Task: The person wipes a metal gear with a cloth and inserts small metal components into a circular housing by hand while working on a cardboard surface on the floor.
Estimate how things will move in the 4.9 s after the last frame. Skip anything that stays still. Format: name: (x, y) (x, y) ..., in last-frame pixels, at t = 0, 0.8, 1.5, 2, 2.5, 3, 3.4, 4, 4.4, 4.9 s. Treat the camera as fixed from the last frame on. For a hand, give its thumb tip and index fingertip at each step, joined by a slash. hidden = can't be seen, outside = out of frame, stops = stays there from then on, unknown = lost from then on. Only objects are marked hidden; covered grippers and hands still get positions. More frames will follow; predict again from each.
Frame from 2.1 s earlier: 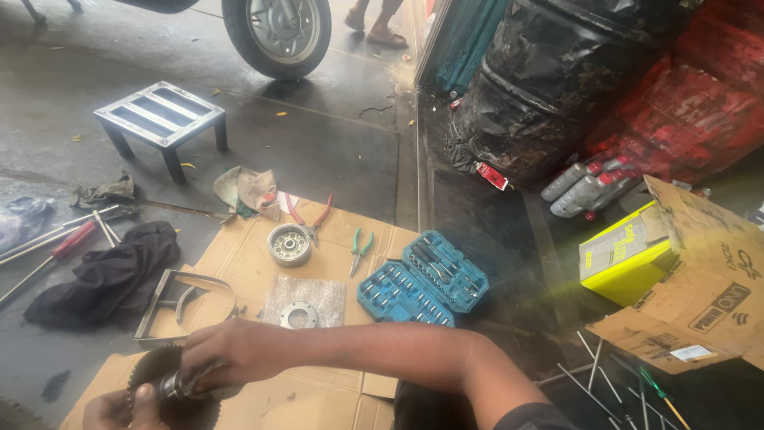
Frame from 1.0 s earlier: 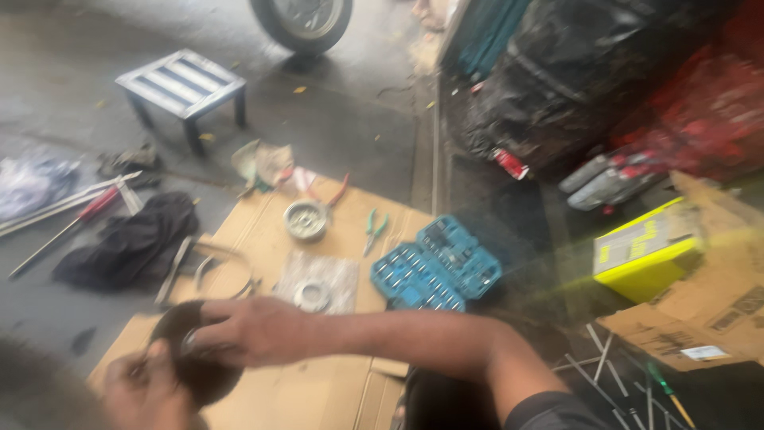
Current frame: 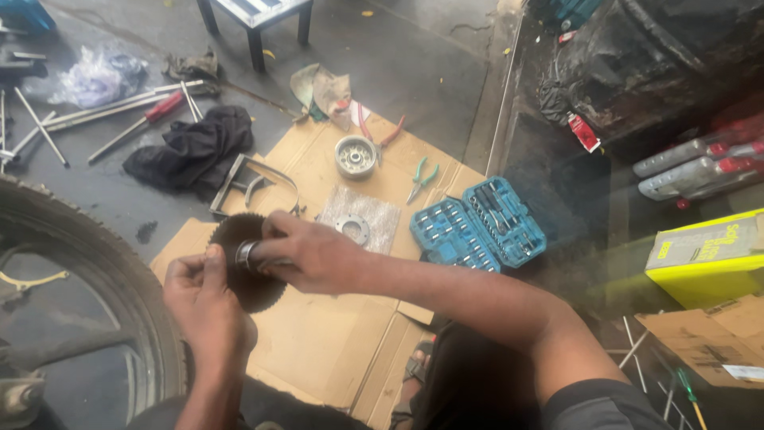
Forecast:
toothed metal gear: (248, 260) (263, 264) (237, 254) (275, 233) (281, 242) (282, 228) (292, 217) (293, 229) (273, 234) (272, 239)
grey wiping cloth: (272, 263) (303, 286) (322, 250) (312, 287) (322, 291) (286, 233) (291, 221) (309, 235) (288, 241) (288, 241)
left hand: (213, 250)/(219, 262) (245, 252)/(244, 269) (210, 250)/(211, 260) (269, 242)/(256, 225) (275, 246)/(270, 240) (282, 244)/(276, 240) (296, 256)/(291, 243) (257, 236)/(286, 219) (245, 235)/(272, 228) (255, 235)/(277, 240)
right hand: (272, 277)/(258, 261) (278, 267)/(278, 245) (264, 279)/(244, 234) (291, 261)/(269, 220) (296, 206)/(278, 223) (303, 186)/(288, 204) (313, 175)/(299, 186) (323, 166)/(312, 175) (310, 163)/(315, 168) (287, 238)/(309, 243)

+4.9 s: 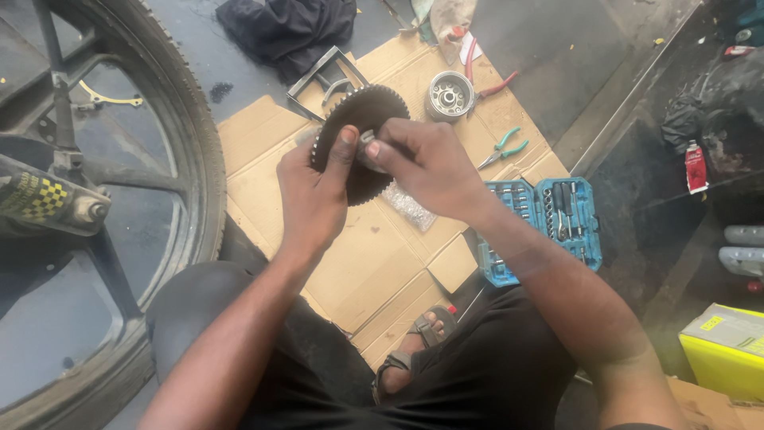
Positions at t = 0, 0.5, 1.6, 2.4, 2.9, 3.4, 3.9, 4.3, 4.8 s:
toothed metal gear: (361, 142) (292, 132) (359, 234) (351, 268) (351, 265) (345, 251) (343, 243) (343, 222) (376, 245)
grey wiping cloth: (371, 150) (466, 124) (361, 191) (373, 185) (370, 205) (347, 209) (340, 200) (365, 221) (418, 270)
left hand: (352, 130)/(360, 145) (281, 106)/(293, 116) (326, 194)/(349, 209) (316, 241)/(336, 262) (320, 236)/(341, 253) (309, 222)/(336, 240) (314, 224)/(338, 242) (326, 222)/(334, 250) (363, 235)/(367, 257)
right hand: (373, 147)/(389, 162) (536, 147)/(576, 86) (350, 197)/(357, 170) (348, 232)/(342, 206) (347, 260)/(339, 241) (335, 228)/(324, 221) (338, 230)/(335, 218) (333, 262)/(335, 261) (384, 256)/(380, 253)

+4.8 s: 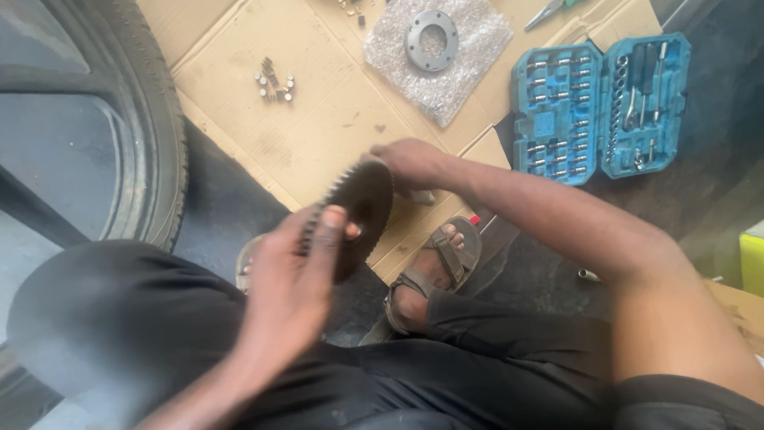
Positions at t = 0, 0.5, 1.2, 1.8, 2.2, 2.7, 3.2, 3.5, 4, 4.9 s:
toothed metal gear: (353, 220) (366, 239) (358, 231) (334, 229) (358, 233) (360, 232) (360, 234) (361, 234) (358, 197) (330, 143)
grey wiping cloth: (418, 193) (424, 184) (420, 185) (419, 186) (421, 185) (418, 186) (418, 186) (420, 178) stops
ring-shaped metal housing with holes: (431, 42) (431, 42) (431, 42) (431, 42) (431, 42) (431, 42) (431, 42) (431, 42) (434, 40) (437, 25)
left hand: (332, 217)/(344, 228) (377, 241)/(371, 238) (364, 236)/(364, 232) (307, 220)/(332, 204) (357, 246)/(357, 210) (361, 248)/(354, 216) (364, 248)/(354, 217) (370, 247)/(357, 217) (347, 214)/(359, 204) (343, 166)/(345, 162)
right hand: (377, 177)/(373, 173) (389, 161)/(395, 153) (394, 165)/(397, 154) (393, 167)/(395, 155) (392, 162)/(395, 154) (388, 161)/(394, 154) (389, 164)/(392, 154) (394, 146)/(403, 137) (427, 72)/outside (425, 65)/outside

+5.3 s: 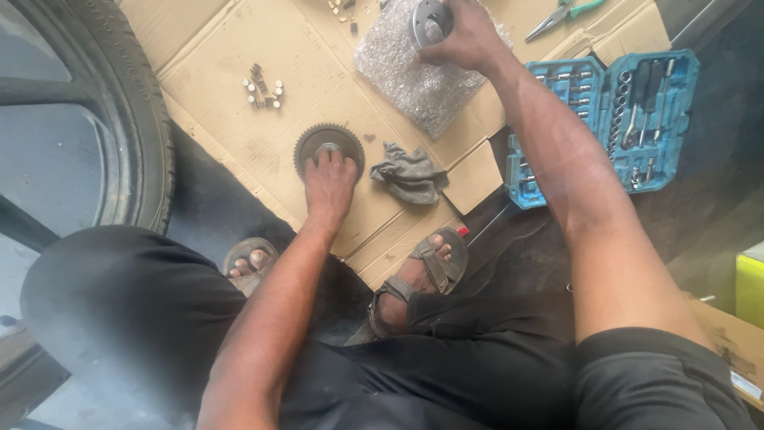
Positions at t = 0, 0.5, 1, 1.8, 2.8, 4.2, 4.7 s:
ring-shaped metal housing with holes: (433, 24) (357, 69) (126, 214) (40, 286) (130, 220) (131, 222) (51, 250)
left hand: (343, 173)/(343, 168) (334, 98)/(347, 106) (181, 133)/(291, 100) (234, 156)/(219, 114) (119, 167)/(227, 120) (210, 149)/(230, 115) (249, 167)/(230, 96)
right hand: (420, 59)/(435, 9) (377, 104)/(374, 34) (295, 192)/(255, 90) (310, 133)/(257, 144) (343, 70)/(266, 119) (339, 74)/(270, 117) (253, 216)/(259, 135)

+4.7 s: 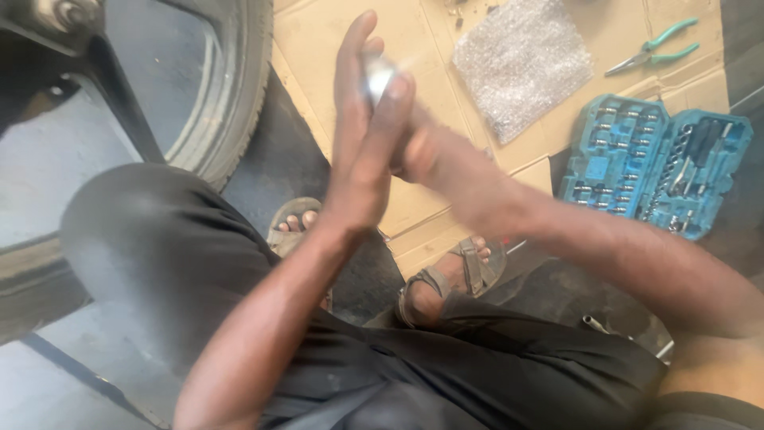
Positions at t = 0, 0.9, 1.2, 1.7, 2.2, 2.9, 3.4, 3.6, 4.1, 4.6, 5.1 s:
ring-shaped metal housing with holes: (382, 86) (376, 112) (371, 111) (379, 117) (381, 121) (377, 115) (377, 115) (381, 115) (383, 118) (389, 122) (394, 131)
left hand: (392, 100)/(358, 23) (287, 89)/(368, 32) (289, 89)/(364, 34) (305, 97)/(382, 43) (316, 99)/(385, 53) (311, 93)/(376, 46) (322, 80)/(362, 49) (329, 77)/(364, 49) (334, 80)/(368, 48) (341, 109)/(392, 50) (336, 128)/(403, 49)
right hand: (403, 152)/(384, 73) (385, 192)/(390, 149) (383, 203)/(387, 159) (385, 199)/(398, 159) (389, 201)/(409, 167) (404, 200)/(412, 154) (409, 155)/(413, 116) (415, 138)/(412, 108) (418, 148)/(410, 111) (409, 206)/(410, 158) (427, 120)/(445, 51)

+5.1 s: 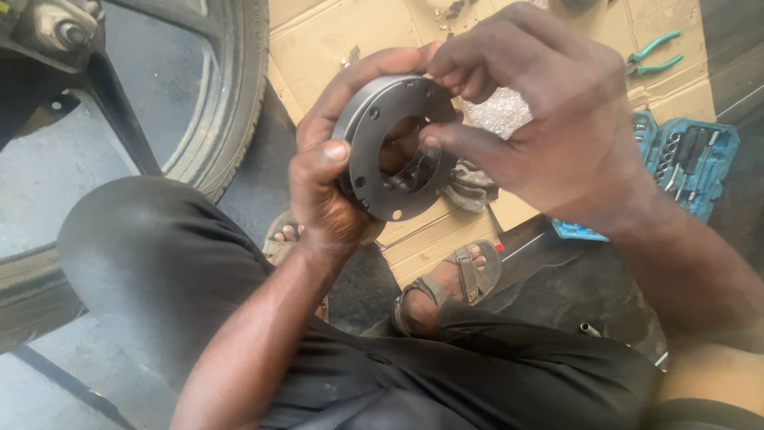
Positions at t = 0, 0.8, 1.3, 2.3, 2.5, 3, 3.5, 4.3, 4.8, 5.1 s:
ring-shaped metal housing with holes: (398, 147) (399, 144) (401, 142) (379, 133) (379, 132) (378, 131) (383, 132) (379, 130) stops
left hand: (344, 144)/(406, 69) (344, 152)/(409, 71) (364, 147)/(412, 74) (322, 133)/(384, 62) (321, 130)/(383, 62) (330, 131)/(385, 69) (339, 126)/(393, 71) (327, 117)/(383, 67) stops
right hand: (429, 137)/(448, 73) (422, 115)/(444, 61) (420, 114)/(442, 77) (399, 164)/(399, 135) (397, 181)/(392, 148) (379, 183)/(385, 163) (383, 177)/(392, 162) (385, 208)/(394, 166) (383, 207)/(386, 161) (383, 210)/(382, 162)

